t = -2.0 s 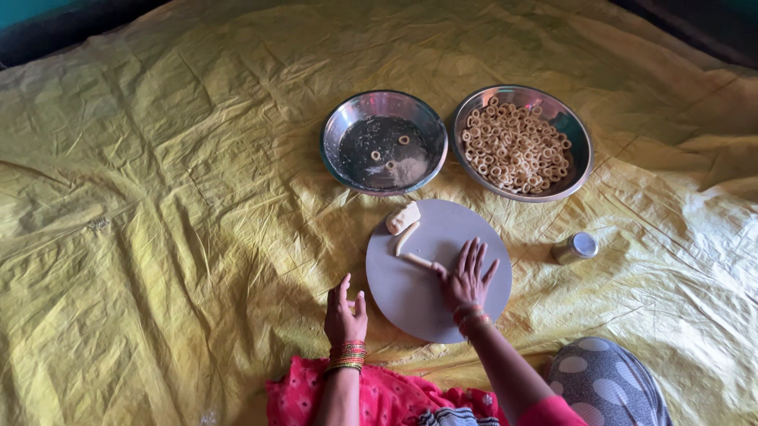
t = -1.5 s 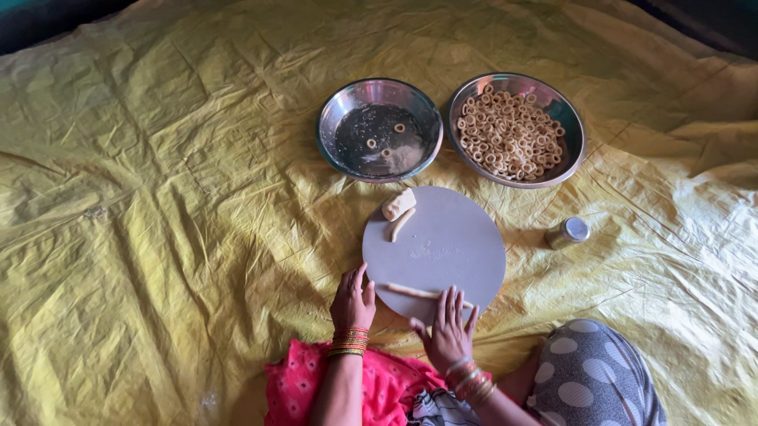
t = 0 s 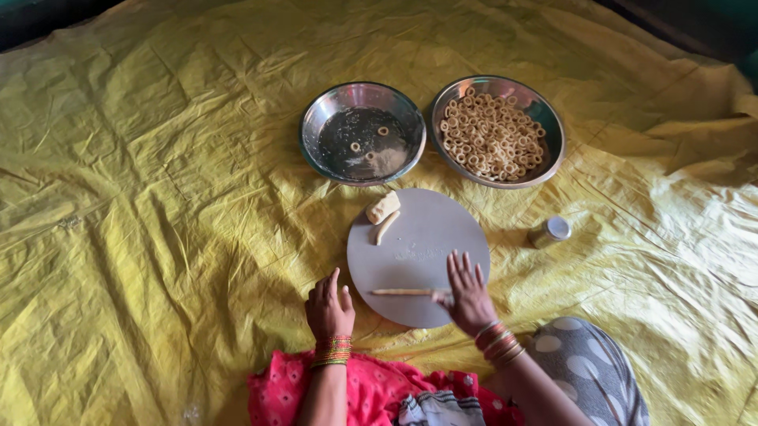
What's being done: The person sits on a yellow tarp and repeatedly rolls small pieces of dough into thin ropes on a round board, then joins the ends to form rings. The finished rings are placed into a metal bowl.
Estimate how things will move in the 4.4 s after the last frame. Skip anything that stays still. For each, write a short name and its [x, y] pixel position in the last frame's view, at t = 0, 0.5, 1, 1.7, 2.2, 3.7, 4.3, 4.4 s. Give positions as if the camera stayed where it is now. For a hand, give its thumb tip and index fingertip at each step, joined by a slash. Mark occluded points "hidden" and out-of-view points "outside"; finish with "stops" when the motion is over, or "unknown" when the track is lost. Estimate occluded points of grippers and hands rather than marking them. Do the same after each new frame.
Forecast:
long dough rope: [415, 292] [409, 262] [402, 274] [408, 294] [410, 276] [411, 298] [416, 310] [418, 305]
left hand: [345, 287]/[335, 267] [346, 281]/[331, 263] [346, 278]/[330, 263] [345, 274]/[333, 262] [342, 273]/[332, 262] [380, 315]/[379, 290] [382, 315]/[378, 310] [384, 308]/[378, 306]
right hand: [431, 298]/[452, 258] [419, 233]/[447, 205] [412, 262]/[439, 226] [393, 314]/[423, 269] [396, 264]/[424, 227] [395, 302]/[419, 264] [460, 272]/[461, 262] [479, 273]/[477, 268]

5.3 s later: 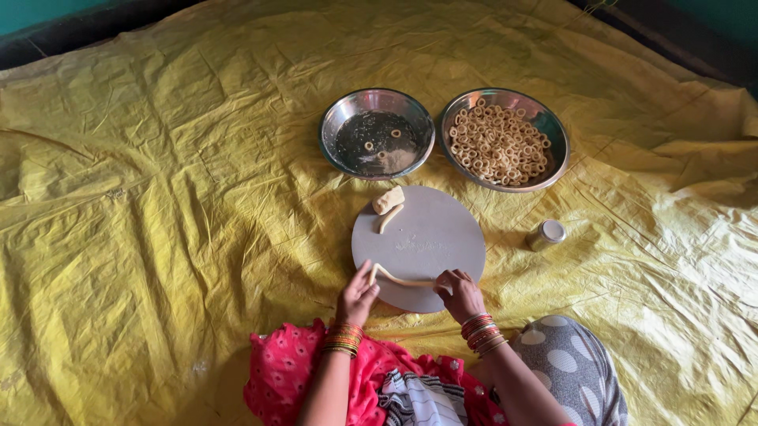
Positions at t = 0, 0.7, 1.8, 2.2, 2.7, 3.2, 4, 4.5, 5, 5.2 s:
long dough rope: [405, 282] [405, 275] [426, 303] [422, 319] [428, 307] [405, 281] [397, 218] [389, 213] stops
left hand: [376, 286]/[366, 262] [428, 290]/[422, 275] [422, 303]/[435, 305] [431, 315]/[414, 283] [429, 318]/[433, 310] [389, 265]/[388, 255] [393, 233]/[373, 209] [370, 241]/[360, 229] [355, 221]/[348, 214] [354, 218]/[347, 211]
right hand: [437, 288]/[439, 281] [429, 288]/[427, 278] [443, 272]/[434, 257] [438, 322]/[423, 308] [455, 291]/[449, 284] [443, 269]/[437, 262] [439, 275]/[435, 268] [427, 283]/[440, 260] [423, 206]/[456, 186] [418, 209]/[452, 187]

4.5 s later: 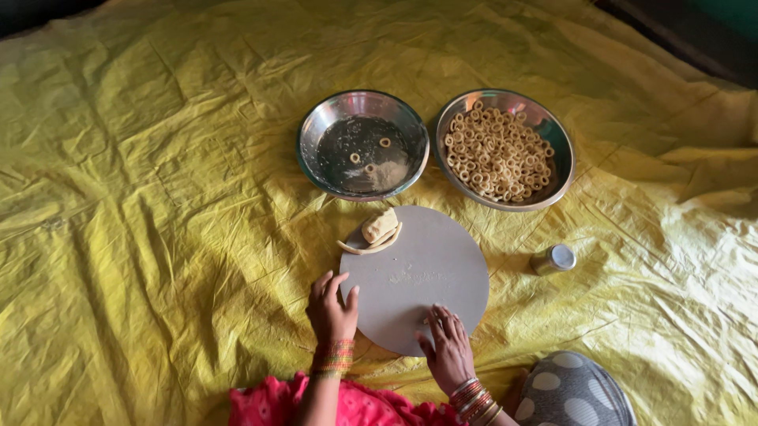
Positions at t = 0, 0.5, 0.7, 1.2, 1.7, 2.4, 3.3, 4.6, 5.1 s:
small dough piece shaped into a ring: [426, 319] hidden hidden hidden hidden hidden [413, 323] [435, 289] [438, 311]
left hand: [355, 287]/[344, 275] [337, 261]/[329, 252] [336, 259]/[328, 249] [339, 257]/[332, 249] [339, 258]/[334, 251] [338, 257]/[333, 251] [339, 261]/[334, 258] [413, 284]/[415, 273] [429, 309]/[424, 306]
right hand: [420, 335]/[434, 307] [414, 241]/[452, 217] [409, 244]/[447, 220] [414, 258]/[452, 234] [388, 343]/[424, 306] [396, 348]/[429, 310] [427, 306]/[472, 281] [501, 331]/[498, 319] [472, 339]/[481, 309]

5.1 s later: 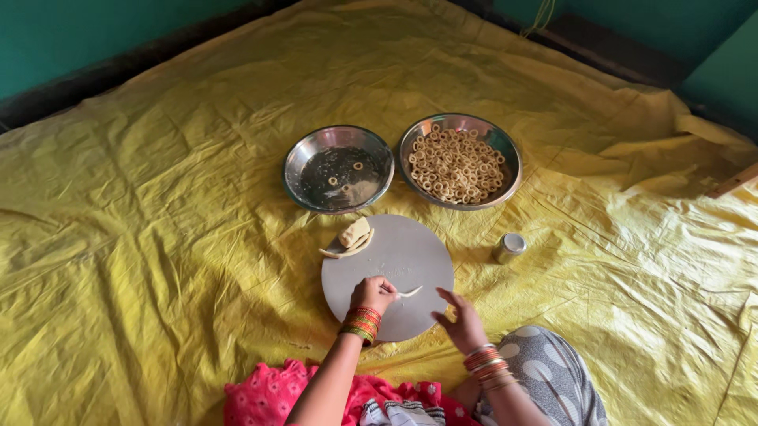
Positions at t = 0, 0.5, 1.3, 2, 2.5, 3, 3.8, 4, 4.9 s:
small dough piece shaped into a ring: [403, 295] [389, 317] [389, 326] [393, 340] [372, 334] [380, 334] [380, 334] [382, 333] [384, 339]
short dough strip: hidden hidden hidden hidden [398, 337] [405, 328] hidden hidden [400, 304]
left hand: [396, 294]/[391, 293] [379, 314]/[379, 313] [386, 327]/[386, 313] [386, 340]/[401, 316] [371, 339]/[366, 305] [380, 337]/[369, 315] [370, 332]/[372, 316] stops
right hand: [433, 315]/[439, 289] [398, 329]/[394, 324] [400, 341]/[390, 337] [409, 342]/[396, 344] [407, 338]/[398, 339] [416, 326]/[405, 328] [400, 319]/[397, 296] [392, 313]/[389, 301] [395, 338]/[383, 331]

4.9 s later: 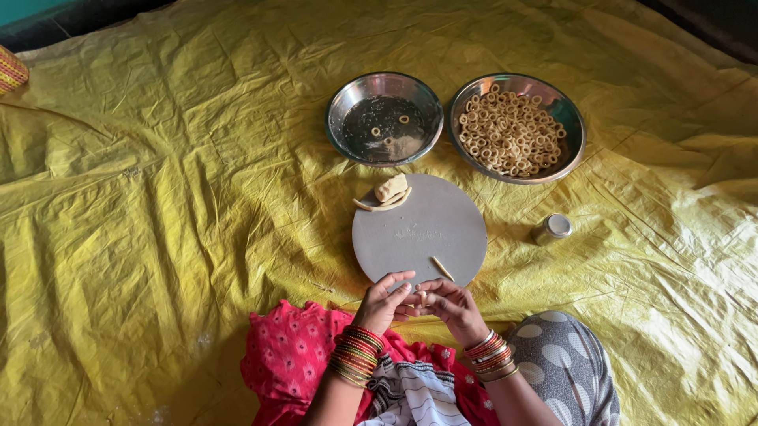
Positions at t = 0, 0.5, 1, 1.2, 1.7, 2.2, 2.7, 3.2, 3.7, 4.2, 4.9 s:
long dough rope: [385, 207] [385, 207] [385, 207] [385, 207] [385, 207] [385, 207] [383, 205] [382, 234] [419, 286] [435, 293] [402, 250]
left hand: [407, 285]/[413, 276] [414, 299]/[416, 287] [412, 296]/[415, 290] [417, 301]/[417, 290] [383, 296]/[385, 291] [374, 295]/[379, 285] [373, 283]/[384, 276] [394, 288]/[368, 259] [422, 293]/[422, 291] [430, 298]/[429, 307] [401, 248]/[403, 250]
right hand: [433, 299]/[421, 289] [434, 302]/[425, 296] [432, 303]/[425, 295] [430, 305]/[424, 298] [469, 248]/[461, 245] [436, 241]/[438, 230] [408, 198]/[412, 181] [410, 251]/[406, 243] [442, 285]/[436, 274] [440, 308]/[436, 280] [463, 262]/[465, 262]

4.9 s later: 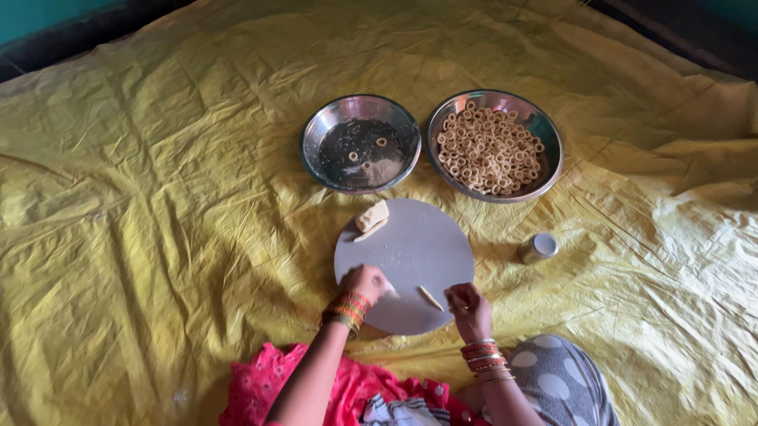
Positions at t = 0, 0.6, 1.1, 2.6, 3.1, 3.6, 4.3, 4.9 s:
long dough rope: [384, 285] [376, 242] stops
short dough strip: [430, 298] [430, 298] [430, 298] hidden [432, 270] [424, 274] [412, 280] [428, 312]
small dough stub: [451, 296] [435, 308] [420, 318] hidden hidden hidden hidden hidden
left hand: [382, 282]/[385, 284] [368, 262]/[367, 248] [349, 271]/[345, 263] [351, 259]/[347, 254] [349, 260]/[346, 257] [344, 265]/[340, 259] [391, 317]/[393, 290] [419, 322]/[405, 330]
right hand: [447, 293]/[449, 293] [430, 301]/[432, 294] [436, 279]/[449, 262] [402, 270]/[438, 247] [438, 240]/[477, 222] [408, 286]/[442, 263] [422, 276]/[437, 262] [453, 314]/[391, 329]

